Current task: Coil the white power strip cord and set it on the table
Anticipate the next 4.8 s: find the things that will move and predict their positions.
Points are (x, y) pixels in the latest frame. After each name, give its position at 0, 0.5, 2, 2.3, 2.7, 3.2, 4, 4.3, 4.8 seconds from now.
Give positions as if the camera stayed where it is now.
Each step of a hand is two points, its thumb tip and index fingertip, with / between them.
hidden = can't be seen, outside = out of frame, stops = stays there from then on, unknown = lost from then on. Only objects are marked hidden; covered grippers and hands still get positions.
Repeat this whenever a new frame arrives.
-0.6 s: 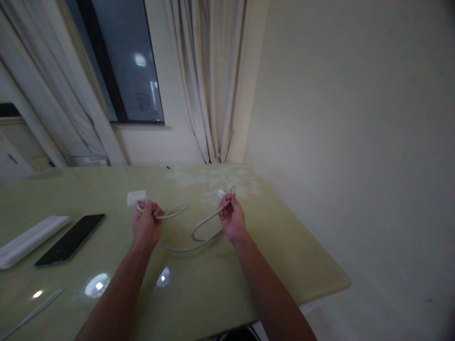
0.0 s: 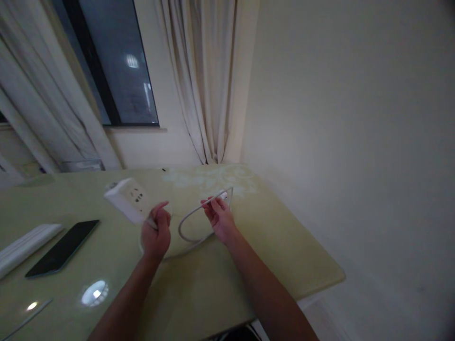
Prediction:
white power strip with cord: (130, 200) (176, 216) (160, 280) (150, 281) (160, 207) (194, 198) (187, 147) (205, 149) (219, 151)
left hand: (163, 209)/(167, 204) (178, 222)/(183, 217) (172, 210)/(169, 209) (174, 209)/(171, 207) (156, 171)/(153, 184) (183, 188)/(182, 191) (176, 164)/(171, 158) (195, 170)/(193, 164) (190, 168)/(196, 168)
right hand: (211, 199)/(210, 199) (230, 198)/(229, 199) (223, 203)/(220, 200) (232, 195)/(237, 190) (238, 194)/(241, 190) (246, 190)/(244, 190) (196, 160)/(193, 160) (195, 157)/(192, 167) (210, 151)/(207, 160)

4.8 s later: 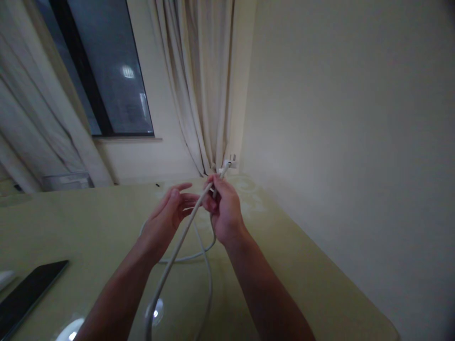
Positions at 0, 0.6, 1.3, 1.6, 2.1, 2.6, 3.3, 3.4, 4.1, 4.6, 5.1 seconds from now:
white power strip with cord: (224, 170) (247, 156) (330, 154) (299, 167) (297, 161) (238, 161) (221, 170) (204, 172) (164, 215) (162, 231) (186, 212)
left hand: (187, 192)/(194, 190) (196, 248)/(196, 244) unknown
right hand: (212, 172)/(209, 182) (255, 154)/(251, 179) (334, 149)/(302, 174) (286, 151)/(272, 165) (285, 156)/(280, 170) (233, 164)/(233, 178) (222, 172)/(224, 183) (212, 177)/(218, 188) (196, 194)/(199, 198) (189, 200)/(196, 201) (207, 191)/(211, 194)

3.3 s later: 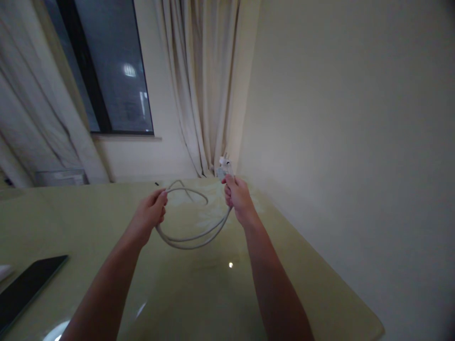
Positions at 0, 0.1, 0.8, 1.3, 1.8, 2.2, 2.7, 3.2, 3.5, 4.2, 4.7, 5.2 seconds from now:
white power strip with cord: (223, 170) (208, 171) (170, 210) (168, 226) (189, 210) (230, 204) (232, 205) (233, 206) (233, 206) (210, 204) (185, 202) (187, 194)
left hand: (173, 193)/(170, 197) (177, 192)/(175, 198) (162, 186)/(177, 195) (164, 186)/(182, 196) (182, 193)/(191, 201) (213, 226)/(213, 226) (210, 226)/(210, 231) (204, 248)/(206, 250) (199, 256)/(198, 266) (197, 236)/(192, 247) (185, 219)/(187, 228) (159, 195)/(182, 200)
right hand: (224, 172)/(225, 183) (215, 176)/(220, 187) (200, 192)/(202, 196) (192, 197)/(199, 199) (209, 190)/(212, 193) (246, 199)/(243, 199) (242, 199)/(242, 194) (192, 254)/(192, 237) (194, 254)/(193, 253) unknown

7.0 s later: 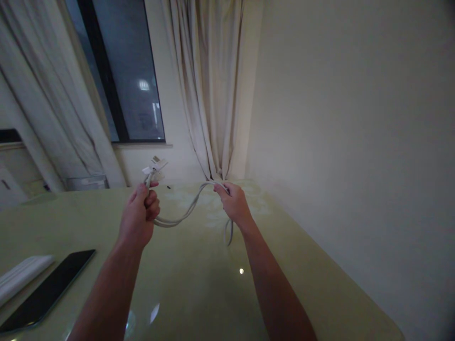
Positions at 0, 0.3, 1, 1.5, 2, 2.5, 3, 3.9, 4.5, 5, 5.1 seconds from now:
white power strip with cord: (154, 173) (177, 176) (156, 187) (122, 180) (143, 163) (171, 167) (191, 173) (189, 192) (179, 195) (176, 194) (169, 191)
left hand: (149, 183)/(157, 184) (177, 184)/(183, 185) (178, 189)/(168, 189) (156, 182)/(140, 184) (174, 186)/(165, 186) (181, 192)/(177, 185) (197, 205)/(191, 190) (189, 194)/(185, 193) (192, 194)/(184, 196) (180, 187)/(173, 201) (170, 190)/(161, 200)
right hand: (215, 184)/(214, 193) (203, 187)/(200, 194) (178, 219)/(172, 199) (175, 196)/(166, 227) (185, 197)/(179, 205) (204, 188)/(202, 196) unknown

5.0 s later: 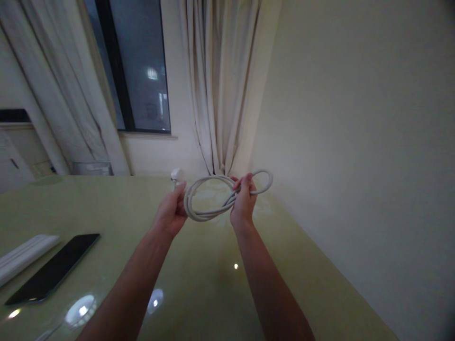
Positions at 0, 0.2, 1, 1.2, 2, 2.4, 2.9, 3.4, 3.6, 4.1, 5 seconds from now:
white power strip with cord: (183, 187) (176, 182) (173, 203) (164, 204) (155, 208) (155, 208) (155, 209) (166, 211) (182, 214) (195, 215) (171, 202)
left hand: (186, 179)/(178, 193) (175, 182)/(167, 191) (171, 205)/(166, 210) (157, 209)/(154, 209) (205, 251)/(208, 258) (201, 250)/(203, 258) (176, 234)/(170, 223) (196, 235)/(197, 231) (213, 246)/(216, 238) (197, 233)/(214, 236) (179, 204)/(184, 205)
right hand: (251, 172)/(238, 185) (252, 173)/(238, 188) (201, 196)/(204, 203) (190, 210)/(199, 209) (222, 249)/(226, 251) (218, 252)/(227, 258) (216, 243)/(221, 250) (207, 224)/(200, 237) (213, 226)/(214, 227) (234, 217)/(229, 216) (217, 199)/(228, 201)

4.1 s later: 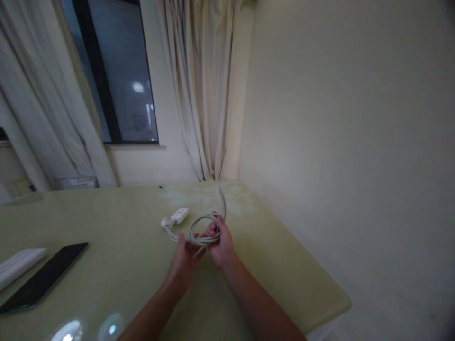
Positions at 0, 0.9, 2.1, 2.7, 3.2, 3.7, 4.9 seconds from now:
white power strip with cord: (180, 216) (156, 204) (116, 237) (104, 201) (96, 245) (106, 242) (181, 194)
left hand: (183, 233)/(200, 235) (165, 207)/(171, 208) (152, 185)/(153, 190) (124, 185)/(121, 208) (125, 186)/(119, 210) (131, 191)/(125, 211) (180, 198)/(178, 189)
right hand: (216, 214)/(213, 215) (198, 199)/(208, 200) unknown

